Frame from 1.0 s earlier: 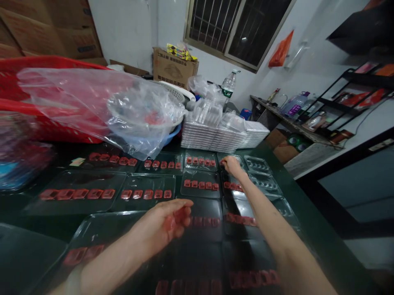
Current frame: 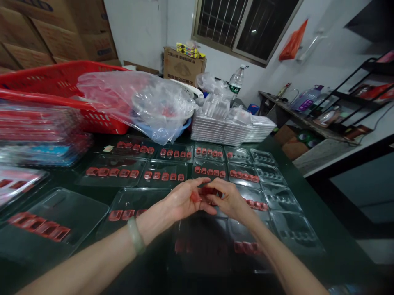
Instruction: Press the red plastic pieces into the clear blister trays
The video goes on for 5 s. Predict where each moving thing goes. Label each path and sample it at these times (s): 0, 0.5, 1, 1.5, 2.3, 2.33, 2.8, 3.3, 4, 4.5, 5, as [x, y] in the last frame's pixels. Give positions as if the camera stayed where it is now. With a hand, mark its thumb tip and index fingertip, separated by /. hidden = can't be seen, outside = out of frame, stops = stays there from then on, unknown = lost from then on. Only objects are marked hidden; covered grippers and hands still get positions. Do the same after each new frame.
small red plastic piece: [205, 192] [214, 191] [240, 154] [234, 154] stops
small red plastic piece: hidden hidden hidden hidden hidden hidden [191, 185] [200, 186] [213, 189] [220, 187] [222, 186]
left hand: [207, 181]/[214, 180] [213, 195]/[215, 194] [207, 185]/[208, 191] [200, 182]/[202, 186] [200, 183]/[200, 187] [200, 183]/[200, 187] [197, 165]/[204, 174] [201, 168]/[211, 177] [215, 186]/[212, 190] [218, 184]/[217, 188] [224, 193]/[228, 192]
right hand: [211, 195]/[204, 192] [215, 195]/[214, 188] [239, 154]/[238, 154] [236, 153]/[234, 155] [235, 154]/[233, 156] [235, 155]/[233, 156] [238, 155]/[236, 145] [205, 193]/[196, 189] [217, 187]/[215, 184] [222, 192]/[221, 183] [225, 190]/[222, 184]

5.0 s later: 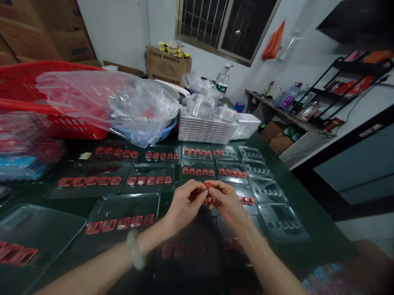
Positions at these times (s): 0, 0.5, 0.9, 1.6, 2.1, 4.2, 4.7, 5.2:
small red plastic piece: [207, 186] [209, 190] [209, 191] [211, 193] [212, 192] [222, 152] [222, 152] [223, 156]
left hand: [209, 192]/[212, 191] [206, 195]/[213, 187] [207, 194]/[213, 192] [208, 198]/[214, 199] [211, 187]/[212, 198] unknown
right hand: [211, 189]/[207, 183] [212, 192]/[207, 189] [213, 194]/[208, 190] [214, 195]/[210, 190] [215, 193]/[212, 191] [225, 154]/[223, 156] [221, 152]/[223, 153] [224, 153]/[225, 148]

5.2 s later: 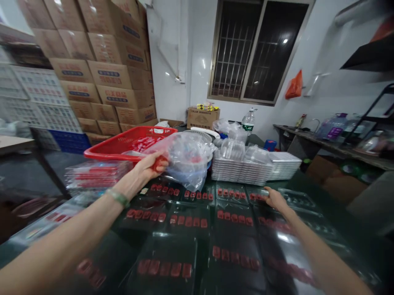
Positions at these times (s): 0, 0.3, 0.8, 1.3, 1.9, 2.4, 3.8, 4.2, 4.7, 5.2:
handful of red plastic pieces: hidden [154, 214] [216, 247] [220, 255] [218, 261] [222, 263] [237, 254] [243, 262] [217, 235] [216, 235]
small red plastic piece: hidden hidden hidden [236, 236] [241, 246] [242, 245] [257, 241] [257, 236] [278, 195] [272, 196]
right hand: [263, 195]/[263, 188] [264, 192]/[266, 186] [230, 235]/[226, 228] [236, 239]/[231, 238] [244, 247]/[243, 251] [246, 249]/[244, 251] [259, 246]/[257, 241] [261, 237]/[259, 233] [274, 191]/[275, 193] [272, 194]/[271, 195]

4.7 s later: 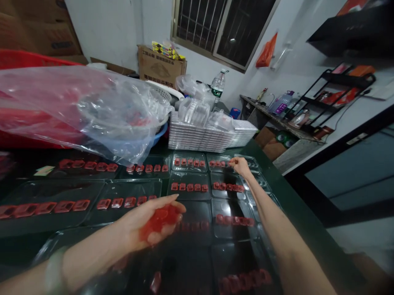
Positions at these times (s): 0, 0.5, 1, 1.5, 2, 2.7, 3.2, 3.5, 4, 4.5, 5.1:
handful of red plastic pieces: [159, 221] [159, 221] [154, 223] [155, 221] [161, 215] [174, 229] [176, 229] [176, 239] [179, 239] [178, 241] [182, 221]
small red plastic piece: hidden hidden hidden hidden hidden [187, 219] [199, 216] [197, 217] [198, 221] [201, 223] [200, 233]
left hand: [175, 197]/[183, 209] [175, 198]/[181, 208] [171, 201]/[177, 209] [171, 199]/[177, 208] [171, 196]/[182, 202] [186, 206]/[192, 212] [192, 212]/[194, 212] [196, 214]/[197, 210] [200, 214]/[201, 212] [201, 219]/[197, 226] [203, 225]/[201, 229]
right hand: [229, 160]/[230, 161] [227, 163]/[226, 164] [228, 164]/[226, 160] [221, 164]/[222, 161] [221, 166]/[222, 163] [189, 219]/[187, 214] [205, 216]/[204, 210] [203, 218]/[203, 212] [201, 222]/[200, 217] [202, 231]/[207, 221] [204, 231]/[201, 228]

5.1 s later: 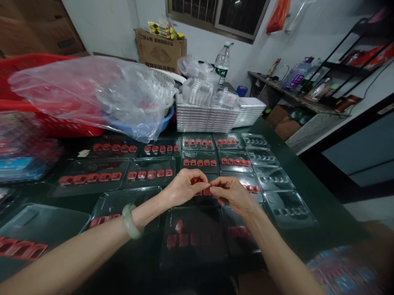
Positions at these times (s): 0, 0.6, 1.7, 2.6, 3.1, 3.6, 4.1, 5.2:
handful of red plastic pieces: [193, 182] [189, 194] [199, 200] [185, 183] [191, 182] [204, 193] [207, 190] [198, 176]
small red plastic piece: [207, 189] [208, 190] [214, 188] [239, 142] stops
small red plastic piece: hidden hidden hidden hidden hidden [211, 181] [222, 177] [248, 136]
left hand: [210, 184]/[209, 188] [211, 185]/[209, 191] [214, 181]/[212, 187] [194, 168]/[199, 172] [195, 163]/[205, 166] [207, 164]/[220, 178] [219, 172]/[218, 177] [205, 160]/[210, 167]
right hand: [212, 189]/[209, 188] [215, 192]/[222, 195] [218, 185]/[218, 182] [237, 141]/[237, 142] [235, 141]/[235, 134] [213, 180]/[213, 183] [223, 175]/[223, 178] [247, 134]/[248, 134]

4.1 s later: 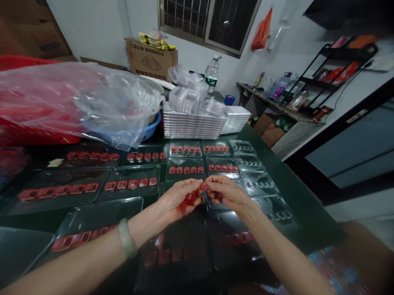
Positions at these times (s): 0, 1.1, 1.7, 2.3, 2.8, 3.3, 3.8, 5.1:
handful of red plastic pieces: [190, 200] [183, 185] [186, 183] [196, 193] [197, 196] [200, 194] [201, 193] [204, 186]
small red plastic piece: [204, 186] [235, 144] stops
left hand: [202, 181]/[202, 186] [191, 168]/[196, 175] [193, 166]/[200, 169] [199, 164]/[212, 177] [203, 168]/[211, 183] [212, 180]/[211, 185] [213, 176]/[210, 180] [219, 184]/[220, 184]
right hand: [207, 184]/[207, 187] [235, 141]/[236, 141] [234, 145]/[235, 143] [202, 183]/[199, 178] [209, 187]/[203, 183] [214, 187]/[210, 184] [217, 182]/[214, 179] [218, 181]/[216, 177]

